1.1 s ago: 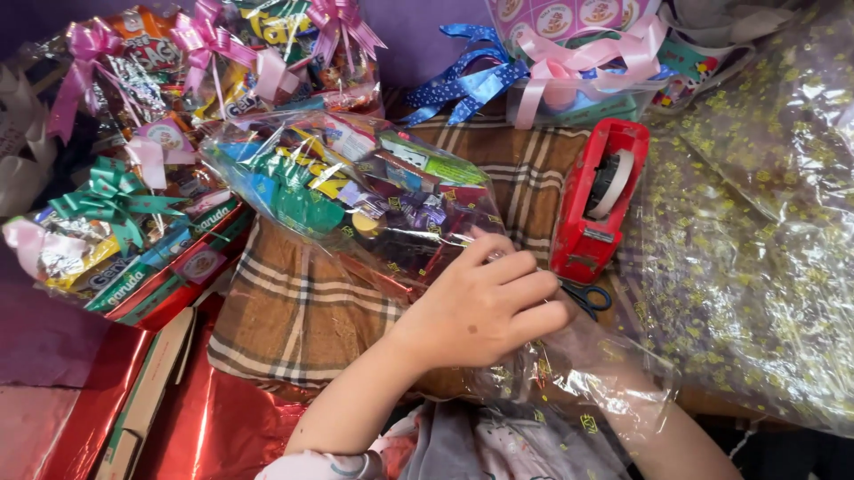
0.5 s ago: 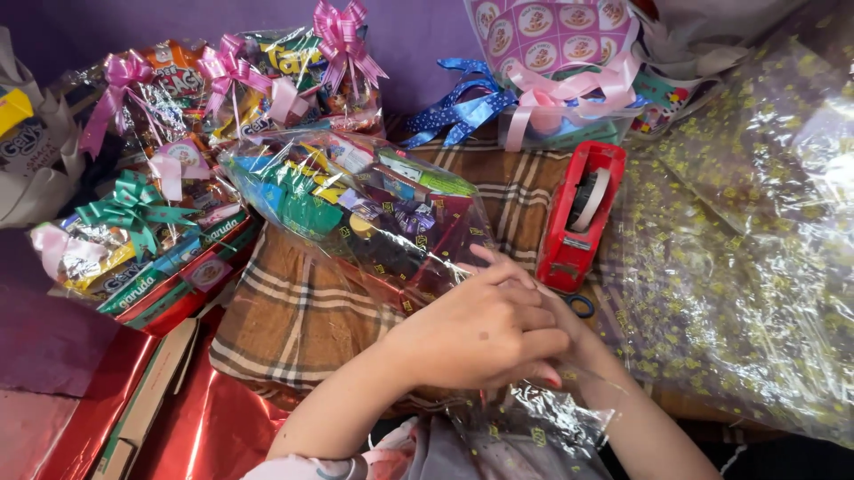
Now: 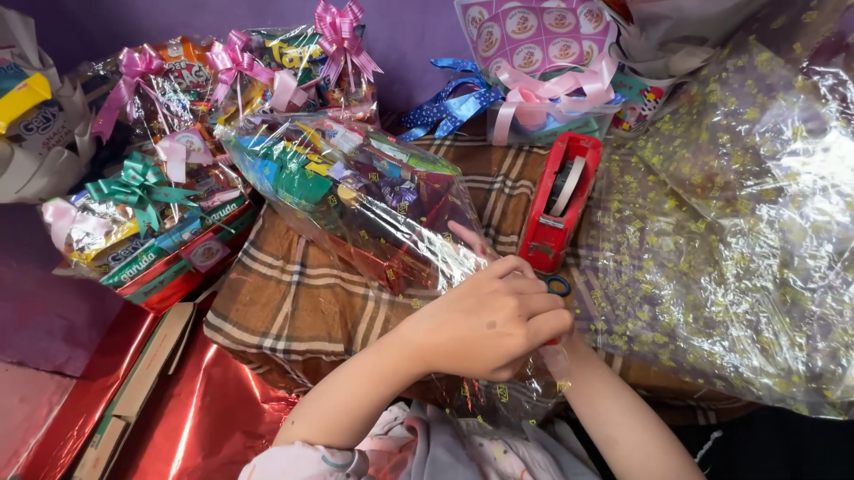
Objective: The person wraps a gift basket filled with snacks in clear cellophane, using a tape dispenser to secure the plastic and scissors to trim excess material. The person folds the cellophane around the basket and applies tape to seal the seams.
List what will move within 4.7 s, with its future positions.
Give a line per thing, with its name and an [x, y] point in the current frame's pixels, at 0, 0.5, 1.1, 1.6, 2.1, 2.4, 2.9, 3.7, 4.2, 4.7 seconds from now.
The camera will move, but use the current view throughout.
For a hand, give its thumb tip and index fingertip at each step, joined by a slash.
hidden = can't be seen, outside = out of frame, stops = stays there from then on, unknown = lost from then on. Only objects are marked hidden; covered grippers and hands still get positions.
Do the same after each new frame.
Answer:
clear printed cellophane wrap: [407, 256] [407, 263] [404, 246] [409, 240] [411, 231] [409, 234] [412, 239] [409, 231] [429, 234] [429, 234]
left hand: [538, 333]/[546, 331] [566, 379]/[558, 377] [556, 358]/[529, 360] [560, 394]/[542, 394] [560, 359]/[545, 386] [520, 353]/[540, 362] [483, 349]/[487, 350] [552, 391]/[521, 397] unknown
right hand: [492, 247]/[453, 237] [502, 247]/[451, 236] [483, 231]/[459, 242] [491, 254]/[478, 256] [500, 248]/[500, 257] [504, 247]/[501, 253] [508, 253]/[495, 240] [589, 382]/[535, 281] [556, 353]/[593, 360] [594, 369]/[601, 381]

